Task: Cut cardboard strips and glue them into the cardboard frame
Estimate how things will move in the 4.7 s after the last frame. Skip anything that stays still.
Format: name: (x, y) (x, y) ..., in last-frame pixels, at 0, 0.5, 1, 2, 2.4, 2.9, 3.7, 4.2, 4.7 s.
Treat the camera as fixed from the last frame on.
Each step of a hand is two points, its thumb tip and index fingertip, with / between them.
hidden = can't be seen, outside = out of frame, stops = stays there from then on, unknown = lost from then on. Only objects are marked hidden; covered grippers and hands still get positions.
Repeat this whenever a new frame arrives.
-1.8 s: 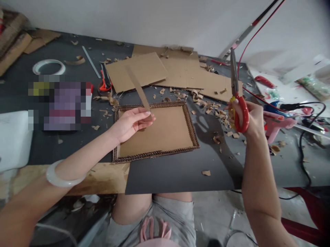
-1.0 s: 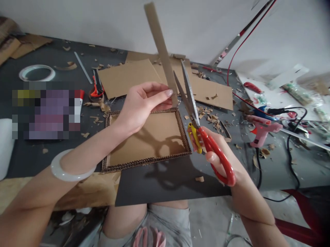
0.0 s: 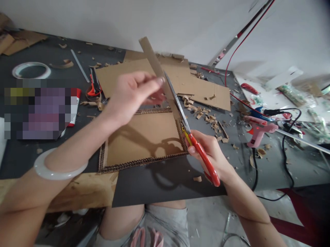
long cardboard strip: (162, 78) (157, 84) (158, 84) (156, 87) (162, 92) (162, 93) (166, 98) (166, 98) (167, 94)
left hand: (164, 80)/(162, 86) (139, 48)/(136, 51) (138, 49)/(137, 51) (138, 56)/(137, 52) (141, 62)/(143, 57) (143, 59)/(143, 56) (145, 67)/(145, 63) (148, 68)/(150, 67) (162, 87)/(162, 91)

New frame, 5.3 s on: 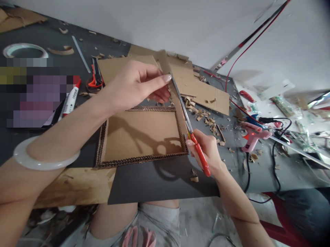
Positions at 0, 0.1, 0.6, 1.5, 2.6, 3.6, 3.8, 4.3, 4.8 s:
red and yellow scissors: (190, 131) (191, 131) (193, 134) (195, 136) (197, 139) (194, 129) (197, 134) (204, 120) (205, 120)
long cardboard strip: (174, 94) (174, 95) (179, 101) (182, 102) (183, 107) (189, 126) (188, 130) (170, 114) (181, 121)
left hand: (170, 80)/(171, 90) (170, 80)/(170, 91) (175, 90)/(175, 100) (178, 83)/(177, 97) (178, 82)/(170, 100) (181, 100)/(177, 114) (181, 103)/(176, 118) (171, 96)/(173, 99) (175, 105)/(174, 104)
right hand: (184, 140)/(190, 147) (184, 140)/(189, 146) (187, 141)/(191, 150) (187, 143)/(191, 151) (186, 147)/(189, 148) (185, 146)/(191, 148) (190, 144)/(200, 152) (201, 126)/(211, 130) (184, 138)/(183, 133)

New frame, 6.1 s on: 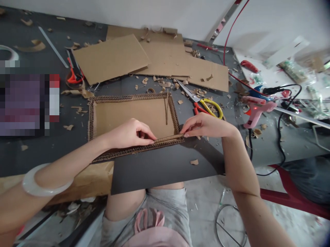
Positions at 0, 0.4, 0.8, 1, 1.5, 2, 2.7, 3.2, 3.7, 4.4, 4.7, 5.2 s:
red and yellow scissors: (199, 102) (199, 102) (199, 102) (199, 102) (198, 102) (200, 95) (203, 94) (186, 105) (180, 109) (176, 111) (184, 104) (195, 101)
long cardboard strip: (162, 139) (165, 138) (177, 132) (180, 130) (176, 127) (166, 109) (155, 85) (145, 79) (146, 86) (147, 86) (143, 86) (140, 102)
left hand: (153, 143)/(155, 143) (164, 141)/(164, 139) (182, 135)/(179, 139) (182, 133)/(179, 137) (180, 130)/(174, 135) (171, 109)/(170, 115) (159, 85)/(162, 84) (147, 78)/(147, 77) (153, 84)/(152, 83) (152, 85)/(153, 84) (148, 85)/(147, 84) (141, 109)/(142, 109)
right hand: (184, 137)/(181, 136) (185, 135)/(183, 136) (185, 135)/(184, 136) (194, 113)/(197, 118) (208, 117)/(208, 114) (210, 96)/(205, 105) (206, 108)/(196, 112) (186, 133)/(183, 118) (181, 133)/(180, 121) (170, 120)/(187, 124) (176, 112)/(193, 119) (197, 105)/(204, 101)

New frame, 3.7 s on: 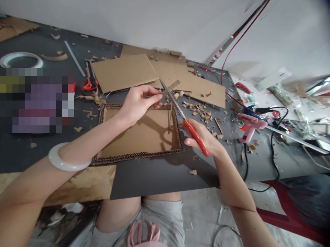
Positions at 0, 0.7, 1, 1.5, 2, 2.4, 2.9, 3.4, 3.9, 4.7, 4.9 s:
red and yellow scissors: (185, 121) (181, 122) (188, 116) (197, 114) stops
long cardboard strip: (156, 98) (155, 98) (152, 98) (147, 111) (143, 122) (151, 118) (164, 118) (170, 109) (173, 117) stops
thin cardboard sliver: (170, 117) (170, 117) (170, 117) (170, 117) (171, 111) (180, 94) hidden hidden hidden hidden hidden
left hand: (161, 97)/(161, 97) (161, 98)/(161, 97) (157, 97)/(156, 96) (148, 117)/(148, 118) (140, 125)/(142, 126) (154, 123)/(150, 128) (157, 124)/(156, 128) (165, 111)/(165, 107) (172, 119)/(171, 119) (169, 123)/(168, 125) (168, 124)/(167, 126)
right hand: (185, 142)/(182, 131) (174, 130)/(189, 134) (180, 122)/(194, 130) (198, 117)/(204, 115) (169, 117)/(173, 120) (180, 106)/(182, 96) (178, 117)/(177, 119) (182, 113)/(181, 112) (175, 124)/(172, 123) (173, 126)/(169, 125) (174, 126)/(169, 127)

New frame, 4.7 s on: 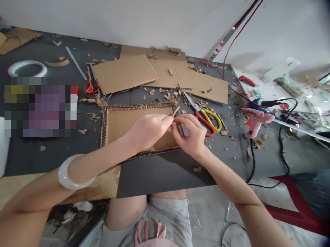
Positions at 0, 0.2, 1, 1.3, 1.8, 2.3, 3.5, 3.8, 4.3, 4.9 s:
long cardboard strip: (174, 113) (174, 113) (175, 116) (175, 118) (174, 118) (174, 116) (174, 110) (179, 110) (178, 106) (176, 115)
left hand: (170, 121)/(169, 123) (169, 122)/(169, 124) (169, 123)/(171, 125) (170, 122)/(172, 124) (172, 119)/(174, 120) (172, 117)/(174, 117) (165, 119)/(164, 123) (171, 120)/(168, 123) (171, 122)/(173, 124) (170, 128)/(174, 128)
right hand: (175, 124)/(170, 123) (175, 124)/(170, 125) (174, 124)/(174, 127) (176, 124)/(175, 127) (179, 122)/(181, 124) (180, 118)/(182, 117) (209, 99)/(212, 108) (181, 118)/(180, 117) (175, 122)/(169, 120) (174, 127)/(166, 126)

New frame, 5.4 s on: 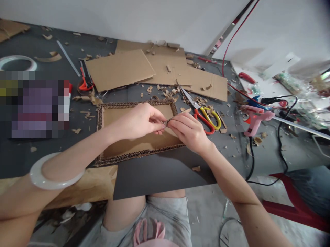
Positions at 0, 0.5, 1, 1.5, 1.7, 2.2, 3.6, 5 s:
long cardboard strip: (169, 121) (173, 116) (167, 123) (166, 123) (166, 123) (169, 119) (170, 117) (167, 121)
right hand: (171, 127)/(165, 128) (172, 124)/(169, 123) (171, 126)/(166, 125) (172, 126)/(167, 127) (173, 124)/(167, 126) (173, 122)/(174, 124) (180, 120)/(178, 121) (174, 123)/(170, 125)

